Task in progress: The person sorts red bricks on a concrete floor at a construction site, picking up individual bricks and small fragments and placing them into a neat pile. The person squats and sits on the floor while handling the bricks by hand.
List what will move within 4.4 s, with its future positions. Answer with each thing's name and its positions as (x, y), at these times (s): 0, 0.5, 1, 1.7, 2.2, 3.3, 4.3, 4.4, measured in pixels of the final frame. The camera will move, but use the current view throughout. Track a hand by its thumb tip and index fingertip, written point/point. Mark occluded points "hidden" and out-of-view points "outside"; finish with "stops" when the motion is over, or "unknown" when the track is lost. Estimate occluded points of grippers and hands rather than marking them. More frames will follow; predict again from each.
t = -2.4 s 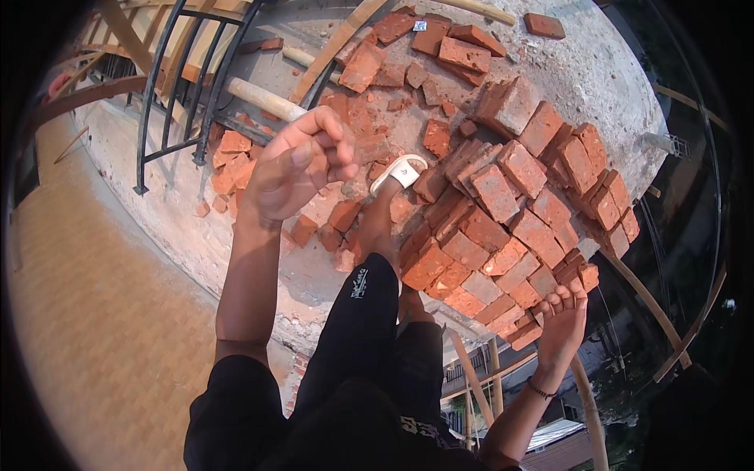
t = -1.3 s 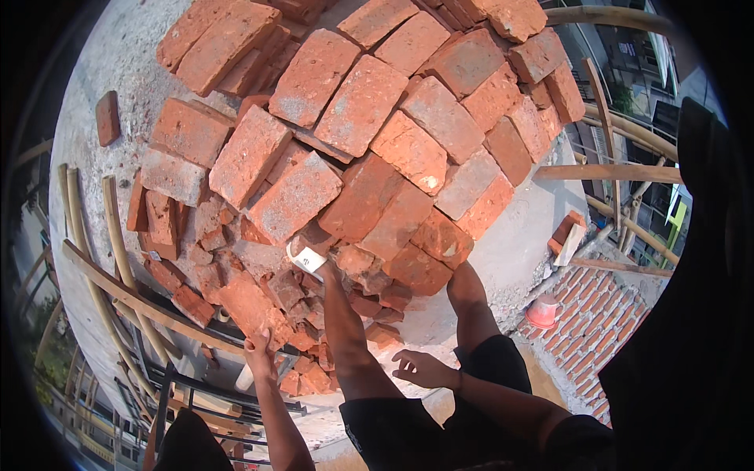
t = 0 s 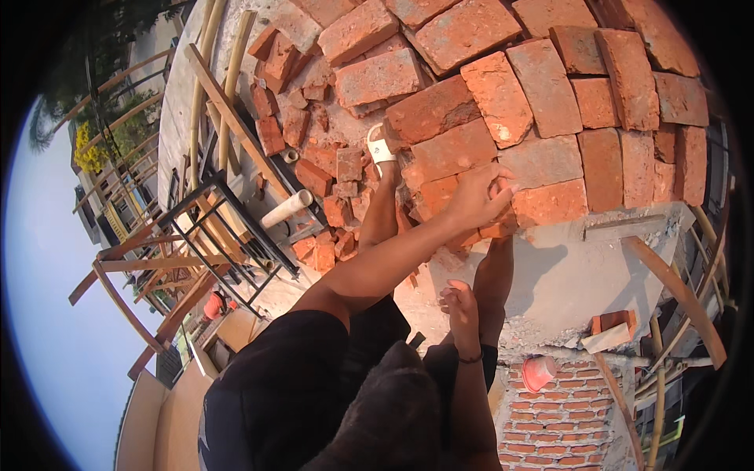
dark red brick: (313, 177) (297, 171) (303, 168) (385, 82) (654, 191) (666, 169) stops
rough orange brick: (324, 157) (324, 157) (324, 157) (324, 157) (324, 157) (324, 157) (291, 132) (284, 137)
left hand: (509, 189)/(504, 174) (316, 166)/(304, 180) (319, 161)/(301, 177) (353, 71)/(351, 61) (667, 169)/(610, 133) (522, 232)/(512, 232) (299, 134)/(274, 126) (286, 136)/(262, 137)
right hand: (447, 292)/(445, 285) (405, 287)/(413, 288) (410, 290)/(420, 285) (416, 285)/(426, 277) (484, 295)/(487, 281) (459, 282)/(460, 277) (400, 287)/(411, 283) (393, 286)/(405, 282)

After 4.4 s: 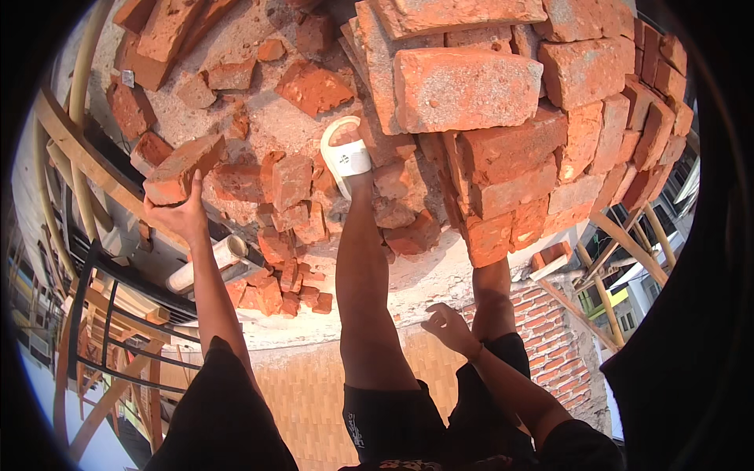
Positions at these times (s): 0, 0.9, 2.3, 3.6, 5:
rough orange brick: (185, 168) (592, 115) (591, 94) hidden (636, 137)
pale red brick: (170, 23) (170, 23) (170, 23) (170, 23) (560, 232)
left hand: (199, 170)/(152, 183) (641, 112)/(612, 86) (638, 80)/(621, 49) (221, 68)/(185, 61) (546, 290)/(535, 257)
right hand: (423, 325)/(428, 313) (502, 310)/(498, 299) (599, 193)/(589, 182) (512, 115)/(526, 82) (588, 256)/(583, 232)

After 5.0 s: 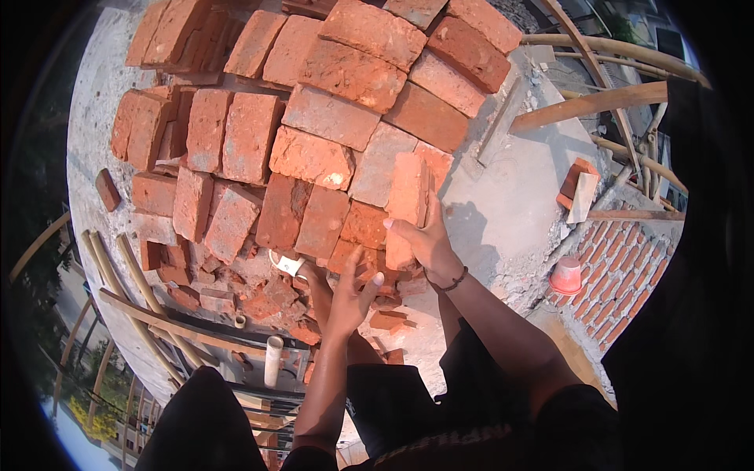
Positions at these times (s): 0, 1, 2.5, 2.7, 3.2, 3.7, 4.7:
pale red brick: (406, 210) (425, 92) stops
orange brick: (150, 256) (150, 256) (469, 130) (455, 117) stops
brownish red brick: (171, 277) (171, 277) (171, 277) (171, 277) (171, 277) (169, 279) (198, 282)
orange-red brick: (176, 246) (176, 246) (176, 246) (176, 246) (176, 246) (176, 246) (205, 290)
left hand: (378, 282)/(364, 259) (195, 265)/(180, 266) (406, 288)/(388, 267) (358, 299)/(345, 289) (283, 305)/(280, 305) (187, 276)/(182, 281) (184, 273)/(183, 286)
right hand: (389, 223)/(419, 189) (409, 305)/(408, 292) (458, 127)/(490, 123) (454, 114)/(481, 110) (427, 254)/(430, 245) (205, 263)/(188, 257) (207, 296)/(212, 266)

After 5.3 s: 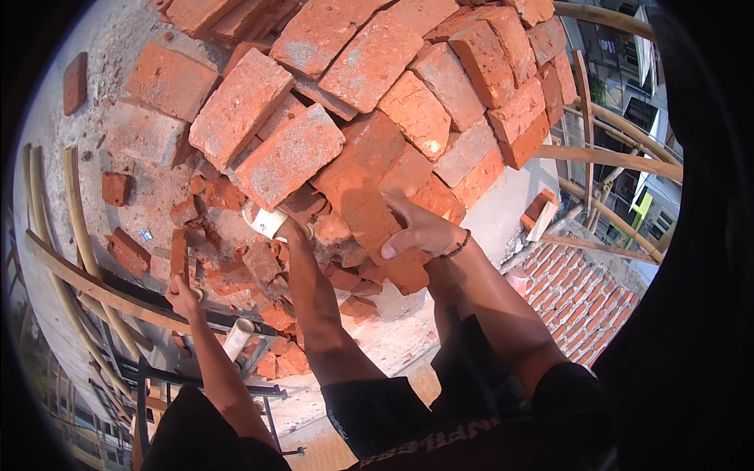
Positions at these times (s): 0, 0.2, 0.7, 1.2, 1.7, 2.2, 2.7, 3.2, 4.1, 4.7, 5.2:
brownish red brick: (179, 256) (219, 274) (475, 124) (459, 98) (450, 91) (440, 84) (433, 84) stops
orange-red brick: (379, 235) (461, 211) (495, 207) (468, 167) (467, 128) (459, 122) stops
grey dusty brick: (172, 269) (172, 269) (172, 269) (172, 269) (172, 269) (172, 269) (172, 269) (172, 269) (170, 262) (226, 289) (451, 233)
dark red brick: (128, 251) (128, 251) (128, 251) (128, 251) (128, 251) (128, 251) (128, 251) (128, 251) (141, 233) (413, 256) (489, 202)
left hand: (178, 275)/(173, 285) (200, 308)/(199, 306) (407, 159)/(366, 140) (412, 146)/(399, 105) (393, 158)/(393, 93) (387, 145)/(396, 88) (364, 227)/(343, 213) (188, 254)/(175, 277) (190, 248)/(176, 273) (242, 301)/(217, 295) (455, 239)/(427, 233)
right hand: (383, 252)/(362, 202) (450, 217)/(445, 188) (484, 207)/(477, 189) (451, 152)/(451, 166) (450, 128)/(471, 134) (449, 129)/(457, 132) (446, 241)/(442, 233) (204, 266)/(194, 253) (138, 261)/(142, 224) (420, 290)/(419, 235) (489, 232)/(515, 208)

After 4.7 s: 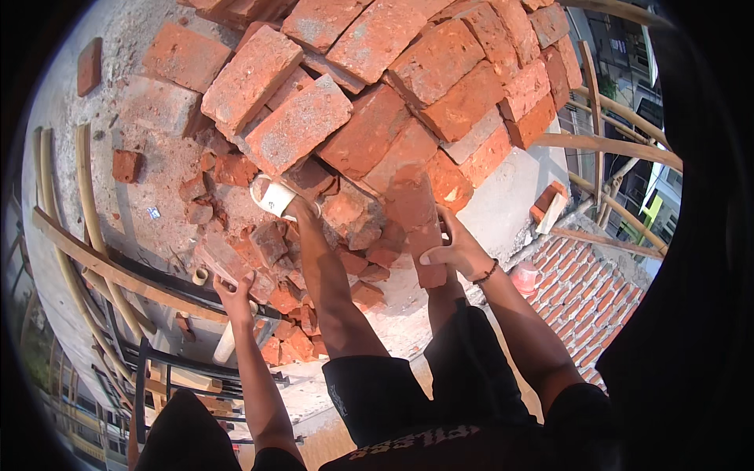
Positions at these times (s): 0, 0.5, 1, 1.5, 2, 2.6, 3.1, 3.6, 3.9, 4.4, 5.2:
grey dusty brick: (230, 261) (452, 208) (459, 165) (462, 160) (471, 163) stops
dark red brick: (418, 226) (497, 183) (475, 132) (487, 131) (500, 137) stops
mortar-stained red brick: (236, 259) (236, 259) (236, 259) (236, 259) (236, 259) (236, 259) (235, 264) (233, 248) (211, 235) (286, 221) (401, 250)
grey-brown brick: (281, 295) (281, 295) (281, 295) (281, 295) (281, 295) (281, 295) (283, 297) (285, 293) (272, 295) (280, 279) (274, 288)
left hand: (245, 274)/(221, 270) (462, 215)/(434, 210) (473, 166)/(440, 180) (478, 188)/(467, 186) (467, 220)/(445, 206) (318, 288)/(305, 292) (296, 278)/(268, 286) (291, 279)/(268, 280) (288, 273)/(261, 287) (299, 282)/(269, 287) (293, 287)/(265, 297)
right hand: (425, 259)/(425, 205) (497, 212)/(523, 189) (494, 181)/(503, 169) (499, 150)/(490, 151) (505, 153)/(482, 152) (411, 248)/(414, 239) (250, 263)/(223, 249) (244, 254)/(211, 240) (197, 235)/(209, 223) (288, 213)/(288, 206) (420, 279)/(408, 228)

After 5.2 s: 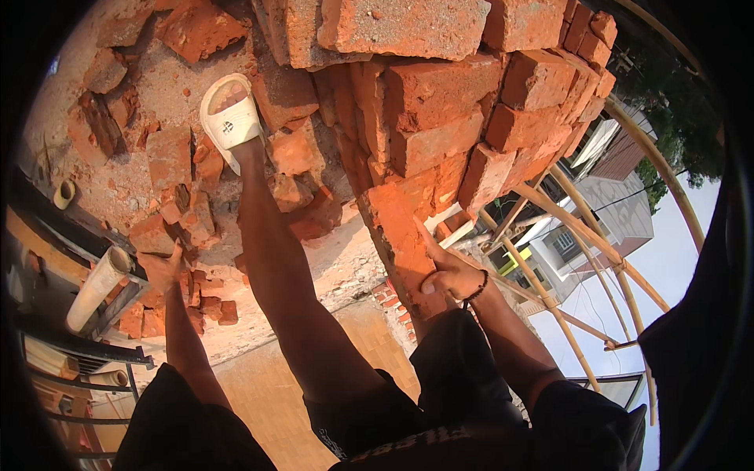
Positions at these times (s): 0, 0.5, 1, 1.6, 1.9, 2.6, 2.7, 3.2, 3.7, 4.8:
mortar-stained red brick: (401, 245) (486, 98) (486, 120) (486, 120) (486, 120) (486, 120) (486, 120) (486, 120) (486, 120) hidden
grey-brown brick: (154, 235) (246, 223) (430, 126) (421, 130) (427, 135) (435, 151) (435, 149) (432, 150) (432, 150) hidden
left hand: (180, 239)/(139, 245) (245, 220)/(179, 215) (422, 124)/(341, 97) (419, 114)/(341, 117) (408, 113)/(354, 113) (425, 124)/(354, 105) (428, 120)/(353, 100) (293, 291)/(278, 283) (347, 321)/(349, 317) (203, 255)/(200, 274)
right hand: (421, 289)/(406, 217) (445, 140)/(497, 95) (430, 251)/(439, 228) (443, 249)/(445, 232) (472, 225)/(475, 208) (469, 65)/(471, 34) (471, 58)/(479, 22) (410, 272)/(404, 259) (464, 227)/(463, 214) (231, 191)/(187, 202)

